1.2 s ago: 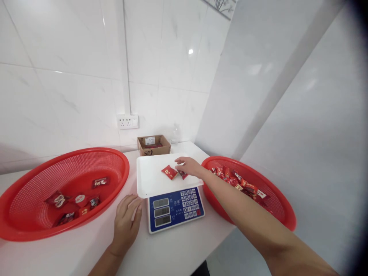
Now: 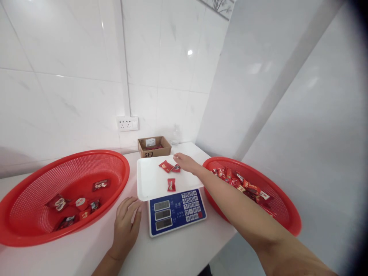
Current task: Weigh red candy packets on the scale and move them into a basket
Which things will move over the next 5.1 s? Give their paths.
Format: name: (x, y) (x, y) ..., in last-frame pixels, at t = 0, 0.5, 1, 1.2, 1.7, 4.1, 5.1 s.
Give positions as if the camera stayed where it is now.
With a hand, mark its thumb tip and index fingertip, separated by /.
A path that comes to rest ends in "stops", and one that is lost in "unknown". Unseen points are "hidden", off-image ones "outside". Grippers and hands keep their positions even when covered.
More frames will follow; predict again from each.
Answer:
small red candy packet: (171, 185) (154, 184) (168, 176) stops
right hand: (174, 159)/(173, 159) (156, 194)/(152, 190) (202, 165)/(198, 161) (226, 183)/(224, 176) (225, 172)/(220, 167) (212, 174)/(212, 171) (221, 172)/(219, 172)

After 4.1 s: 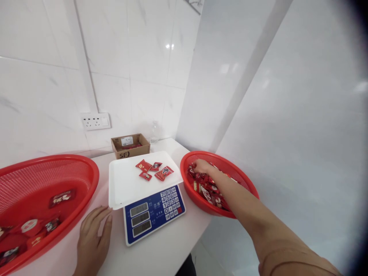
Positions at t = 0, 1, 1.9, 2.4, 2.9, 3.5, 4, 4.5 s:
bunch of red and white candy packets: hidden (198, 161) (181, 155) (158, 162) (152, 171) (147, 177) stops
right hand: (190, 168)/(191, 166) (198, 166)/(197, 166) (184, 155)/(185, 154) (160, 158)/(164, 158) (154, 173)/(156, 170) (196, 164)/(198, 162) (197, 178)/(195, 174) (188, 178)/(188, 178)

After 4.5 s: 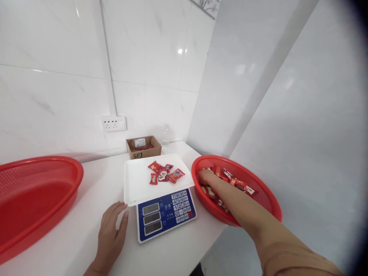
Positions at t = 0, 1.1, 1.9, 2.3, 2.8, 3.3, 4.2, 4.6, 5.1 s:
red and yellow candy packet: hidden (159, 187) (160, 188) (160, 188) (160, 188) (160, 188) (144, 185) (128, 193) (104, 204)
red plastic basket: (28, 203) (28, 203) (28, 203) (4, 214) (52, 207) (45, 208) stops
left hand: (126, 215)/(126, 206) (125, 215)/(127, 207) (118, 212)/(116, 201) (74, 209)/(63, 195) (119, 204)/(118, 187) (151, 184)/(156, 181) (145, 187)/(144, 184) (112, 177)/(109, 175) (165, 177)/(162, 171)
right hand: (199, 182)/(199, 182) (156, 181)/(154, 172) (207, 202)/(204, 190) stops

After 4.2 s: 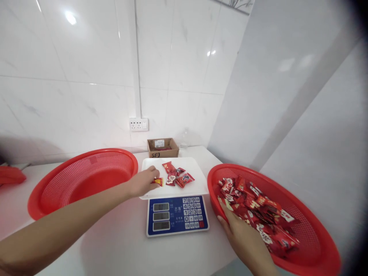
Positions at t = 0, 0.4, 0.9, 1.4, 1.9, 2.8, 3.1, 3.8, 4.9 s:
red candy packet with black and white lettering: (185, 179) (185, 179) (185, 179) (191, 179) (185, 173) (161, 172) (161, 171) (151, 170) (151, 169)
red and yellow candy packet: (158, 182) (143, 186) (124, 191) (105, 197) stops
left hand: (158, 184)/(157, 181) (131, 170)/(129, 167) (178, 178)/(176, 172) (192, 183)/(190, 177) (186, 174)/(185, 167) (171, 172)/(172, 167) (168, 175)/(169, 170) (161, 170)/(161, 167) (153, 174)/(154, 172)

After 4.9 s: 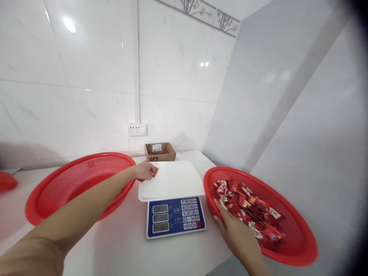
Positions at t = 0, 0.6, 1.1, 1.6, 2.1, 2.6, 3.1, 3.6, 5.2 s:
red candy packet with black and white lettering: (151, 172) (125, 185) (95, 200) stops
large red snack packet: hidden hidden hidden (227, 183) (201, 172) (153, 198) (164, 177) stops
red candy packet with white print: hidden hidden hidden hidden hidden (177, 210) (191, 185) (198, 179) hidden
right hand: (219, 214)/(216, 201) (230, 209)/(222, 194) (220, 205)/(213, 197) (231, 182)/(229, 183) (208, 172)/(207, 172) (163, 195)/(162, 194) (183, 173)/(183, 167) (196, 176)/(194, 164) (215, 204)/(211, 197)

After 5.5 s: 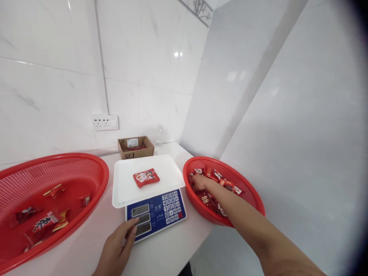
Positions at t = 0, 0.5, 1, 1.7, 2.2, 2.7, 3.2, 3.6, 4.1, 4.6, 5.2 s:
small red and white candy packet: hidden (203, 164) (172, 157) (148, 165) stops
small red and black candy packet: hidden (200, 174) (166, 166) (161, 170) (153, 177) (160, 173) stops
right hand: (194, 192)/(191, 189) (199, 169)/(198, 172) (170, 164)/(172, 168) (159, 167)/(154, 161) (150, 180)/(147, 173) (180, 161)/(177, 158) (201, 184)/(196, 185) (194, 179)/(193, 177) (193, 179)/(193, 176) (191, 178)/(193, 174) (194, 174)/(194, 174)

